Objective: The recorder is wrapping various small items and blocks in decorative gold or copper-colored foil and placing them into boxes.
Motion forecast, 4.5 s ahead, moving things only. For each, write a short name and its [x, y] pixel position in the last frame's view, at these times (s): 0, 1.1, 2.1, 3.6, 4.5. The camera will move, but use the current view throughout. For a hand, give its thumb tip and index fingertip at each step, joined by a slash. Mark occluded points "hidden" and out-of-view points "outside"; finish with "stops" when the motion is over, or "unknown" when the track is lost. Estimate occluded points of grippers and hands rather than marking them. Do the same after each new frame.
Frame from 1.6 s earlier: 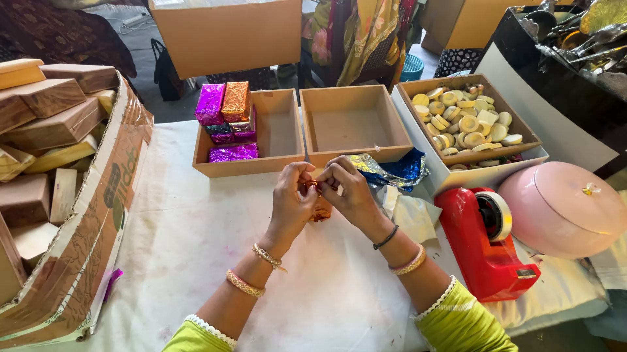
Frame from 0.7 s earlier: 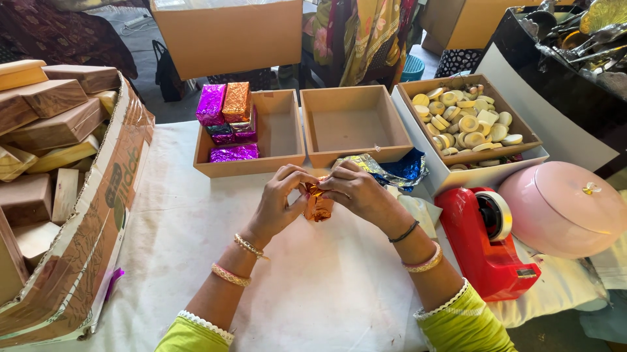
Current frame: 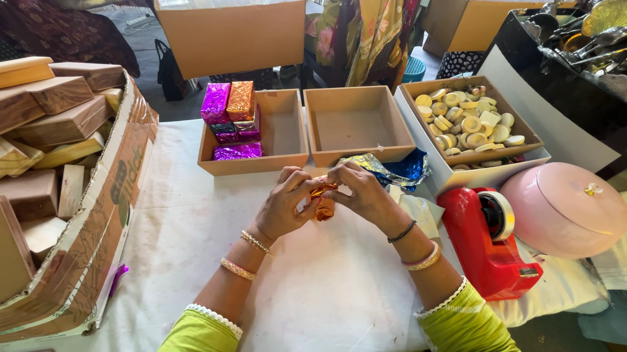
right hand: [324, 196]/[331, 181] [529, 247]/[535, 241] [530, 265]/[530, 263] [329, 183]/[333, 185] [328, 188]/[327, 172]

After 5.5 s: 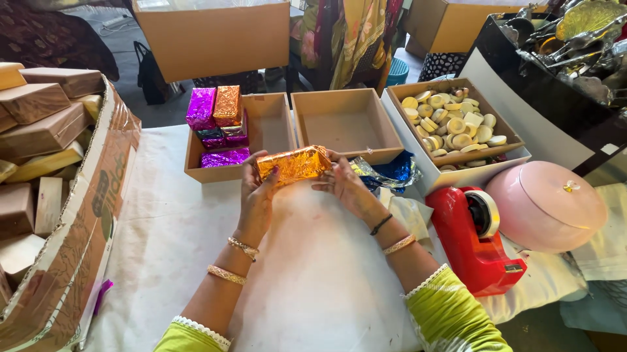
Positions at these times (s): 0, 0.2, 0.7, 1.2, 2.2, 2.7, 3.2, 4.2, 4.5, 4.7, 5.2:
copper foil-wrapped block: [293, 165] [308, 173] [305, 191] [301, 194] [299, 196] [296, 195] stops
left hand: [276, 169]/[266, 151] [292, 183]/[284, 168] [311, 201]/[305, 177] [311, 192]/[307, 178] [305, 182]/[297, 181] [298, 179]/[296, 180] [294, 177]/[295, 176] [287, 179]/[283, 177] [284, 185]/[269, 177] [291, 195]/[275, 192] [291, 189]/[275, 188]
right hand: [340, 162]/[322, 154] [317, 181]/[325, 145] [311, 195]/[311, 168] [312, 186]/[313, 167] [309, 189]/[316, 176] [303, 196]/[305, 189] [306, 205]/[296, 194] [303, 203]/[294, 190] [301, 203]/[291, 185] [303, 203]/[293, 184] [307, 199]/[292, 182]

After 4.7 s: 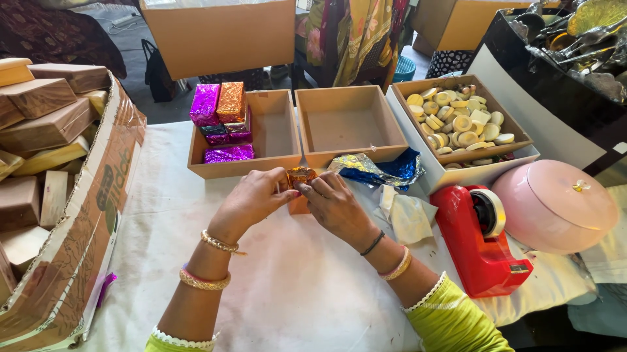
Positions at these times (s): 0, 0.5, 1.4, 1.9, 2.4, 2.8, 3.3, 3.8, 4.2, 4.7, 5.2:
left hand: [297, 194]/[281, 191] [297, 188]/[281, 187] [298, 186]/[296, 180] [303, 204]/[300, 194] [303, 200]/[303, 191] [294, 175]/[281, 161] [299, 181]/[295, 160] [299, 181]/[298, 179] [299, 180]/[299, 179] [300, 188]/[297, 176] [295, 186]/[298, 179]
right hand: [309, 202]/[299, 183] [313, 198]/[298, 181] [313, 185]/[311, 173] [315, 185]/[311, 173] [305, 189]/[312, 172] [318, 178]/[313, 159] [312, 183]/[304, 167] [311, 181]/[310, 177] [312, 185]/[312, 179] [311, 184]/[310, 179] [312, 190]/[308, 185]

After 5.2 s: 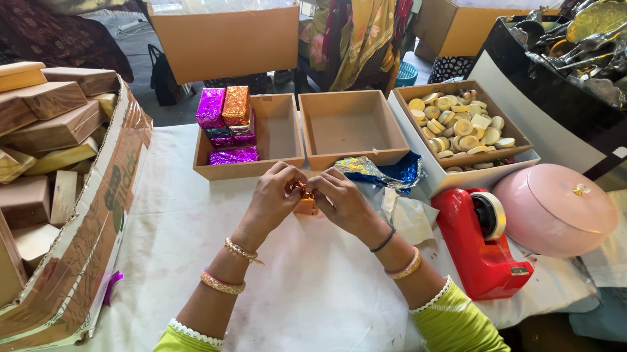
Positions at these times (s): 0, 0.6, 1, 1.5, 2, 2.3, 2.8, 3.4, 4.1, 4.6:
left hand: [299, 188]/[302, 181] [296, 194]/[299, 186] [301, 202]/[309, 184] [302, 199]/[306, 183] stops
right hand: [316, 192]/[311, 187] [312, 199]/[307, 183] [313, 195]/[314, 182] [392, 200]/[398, 192] [511, 256]/[513, 251] [507, 254]/[510, 250] [509, 255]/[514, 252] [520, 268]/[539, 259] [524, 276]/[547, 282] [424, 254]/[441, 252]

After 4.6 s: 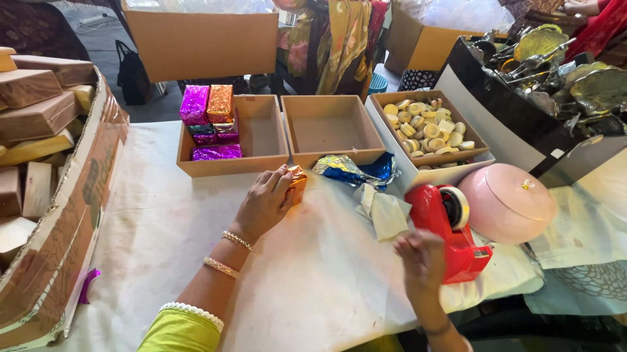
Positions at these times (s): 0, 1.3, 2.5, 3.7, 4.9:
copper foil-wrapped block: [295, 186] [296, 185] [295, 184] [297, 182] [284, 170]
left hand: [291, 190]/[289, 177] [293, 192]/[288, 179] [294, 191]/[288, 161] [300, 195]/[293, 168] [279, 180]/[267, 151]
right hand: [401, 245]/[416, 242] [293, 175]/[300, 154] [308, 167]/[305, 168] [309, 174]/[305, 168] [298, 188]/[302, 150]

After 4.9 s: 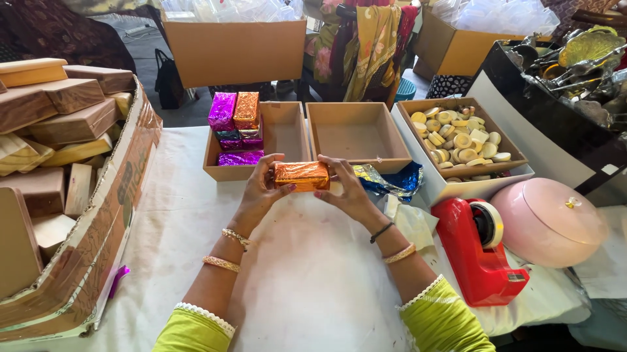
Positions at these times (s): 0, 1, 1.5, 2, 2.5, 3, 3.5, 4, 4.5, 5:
copper foil-wrapped block: [301, 176] [237, 152] [239, 147] [237, 149] stops
pale wooden block: hidden outside outside outside outside outside outside [60, 185] [222, 189] [322, 191]
crumpled white cloth: [412, 222] [412, 222] [412, 222] [412, 222] [412, 222] [412, 222] [412, 222] [412, 222] [412, 222] [393, 214]
left hand: [294, 187]/[283, 157] [197, 161]/[196, 160] [205, 160]/[199, 158] [206, 160]/[200, 158] [208, 161]/[199, 155] [211, 158]/[196, 150] [186, 129]/[180, 122] outside [75, 136]/[53, 110] [314, 218]/[315, 202]
right hand: [313, 195]/[318, 157] [254, 162]/[255, 137] [247, 160]/[254, 135] [246, 156]/[264, 141] [255, 152]/[265, 139] [293, 214]/[306, 213] [300, 209]/[312, 208] [307, 206]/[318, 206] [307, 208]/[318, 206] [379, 208]/[383, 187]

